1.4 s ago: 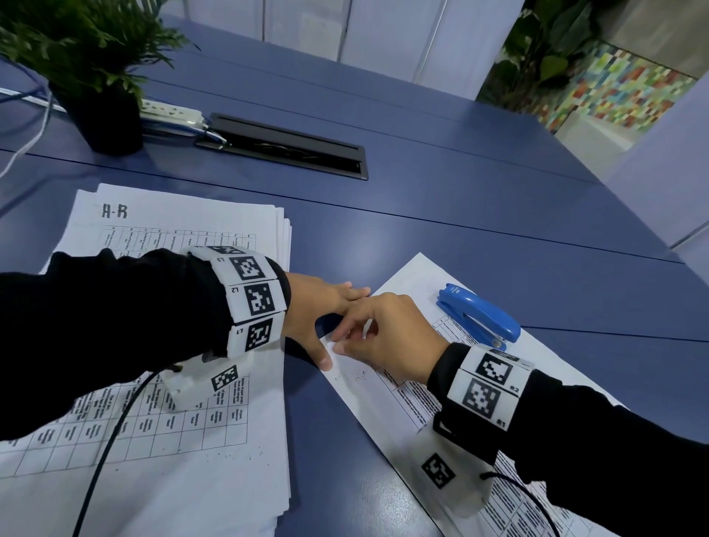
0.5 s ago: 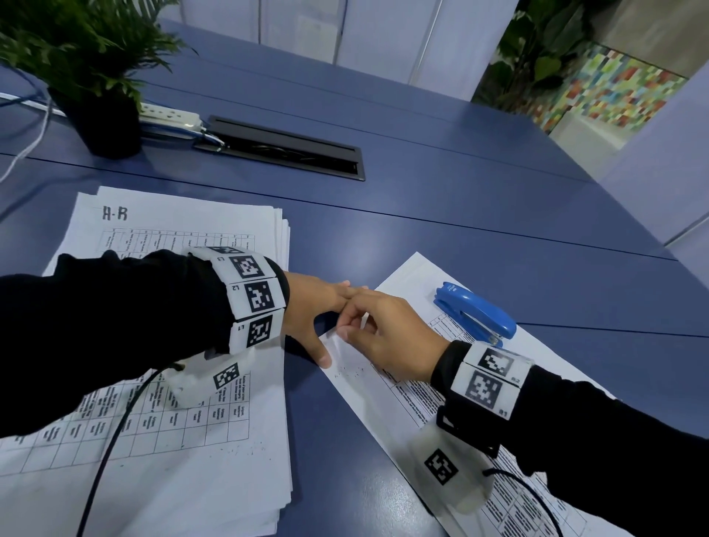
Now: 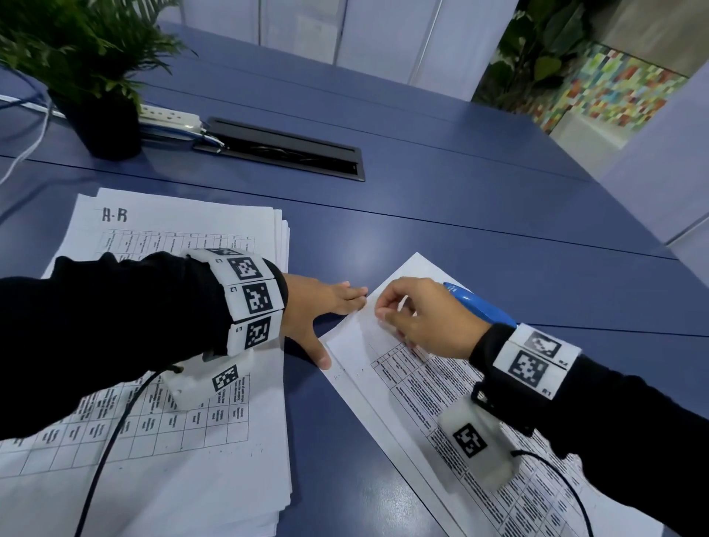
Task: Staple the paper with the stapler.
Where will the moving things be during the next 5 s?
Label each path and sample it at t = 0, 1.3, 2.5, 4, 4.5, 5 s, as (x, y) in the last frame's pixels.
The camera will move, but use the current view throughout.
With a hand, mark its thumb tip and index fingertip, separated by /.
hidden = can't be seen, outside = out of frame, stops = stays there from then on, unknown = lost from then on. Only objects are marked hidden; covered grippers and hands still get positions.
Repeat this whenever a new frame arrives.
left hand: (333, 363)/(371, 292) (332, 364)/(367, 292) (332, 366)/(366, 292) (330, 364)/(366, 291) (330, 362)/(368, 294) (379, 334)/(354, 311)
right hand: (378, 308)/(381, 316) (420, 299)/(419, 307) (394, 318)/(401, 310) (406, 309)/(405, 313) (438, 312)/(443, 327) (655, 415)/(660, 426)

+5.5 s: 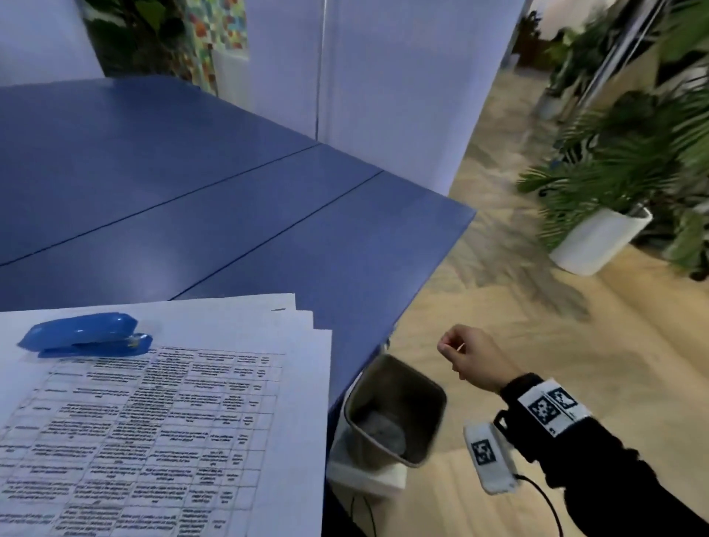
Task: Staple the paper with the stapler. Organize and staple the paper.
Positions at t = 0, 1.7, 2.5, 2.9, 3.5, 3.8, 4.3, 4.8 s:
blue stapler: (86, 335) (86, 335) (113, 302) (189, 265) hidden hidden hidden hidden
set of sheets with printed table: (133, 432) hidden (117, 439) outside hidden hidden outside outside

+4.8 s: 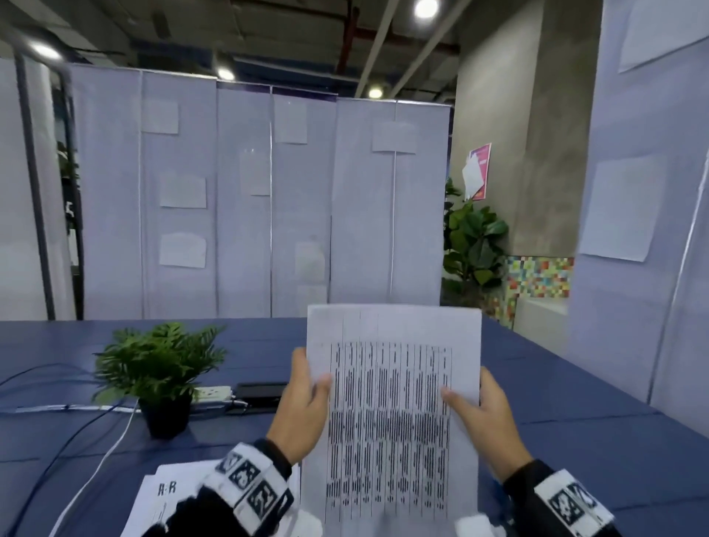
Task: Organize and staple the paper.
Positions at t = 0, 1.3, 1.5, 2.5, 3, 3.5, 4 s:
blue stapler: hidden hidden hidden (510, 489) (535, 303) (403, 294) (382, 293)
set of sheets with printed table: (390, 423) (397, 417) (396, 426) (389, 428) (396, 436) (398, 445) (402, 442)
left hand: (328, 369)/(332, 357) (333, 384)/(337, 370) (330, 400)/(337, 389) (341, 374)/(340, 352) (329, 362)/(340, 349) (337, 363)/(354, 350) (356, 374)/(377, 365)
right hand: (441, 388)/(446, 361) (460, 398)/(456, 386) (454, 411)/(452, 393) (512, 497)/(527, 484) (512, 284)/(524, 284) (377, 280)/(394, 275) (369, 261)/(373, 284)

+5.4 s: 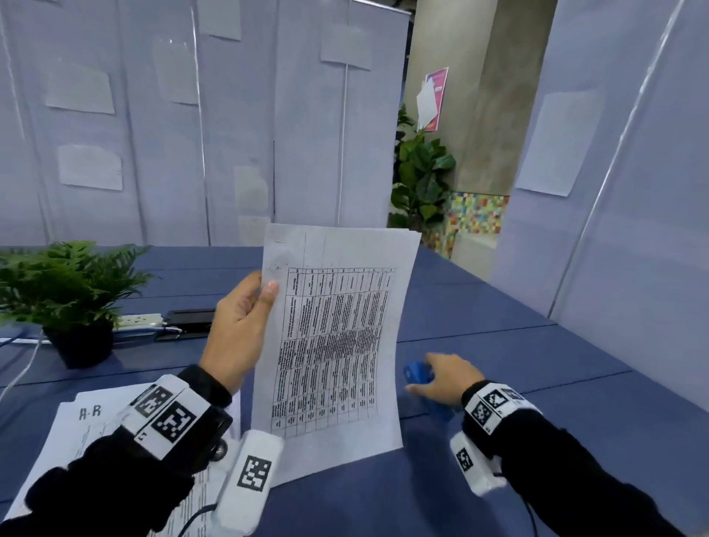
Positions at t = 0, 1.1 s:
blue stapler: (427, 384) (413, 431)
set of sheets with printed table: (332, 347) (132, 432)
left hand: (276, 281)/(294, 269) (62, 327)/(41, 349)
right hand: (405, 388)/(427, 373) (236, 479)/(266, 439)

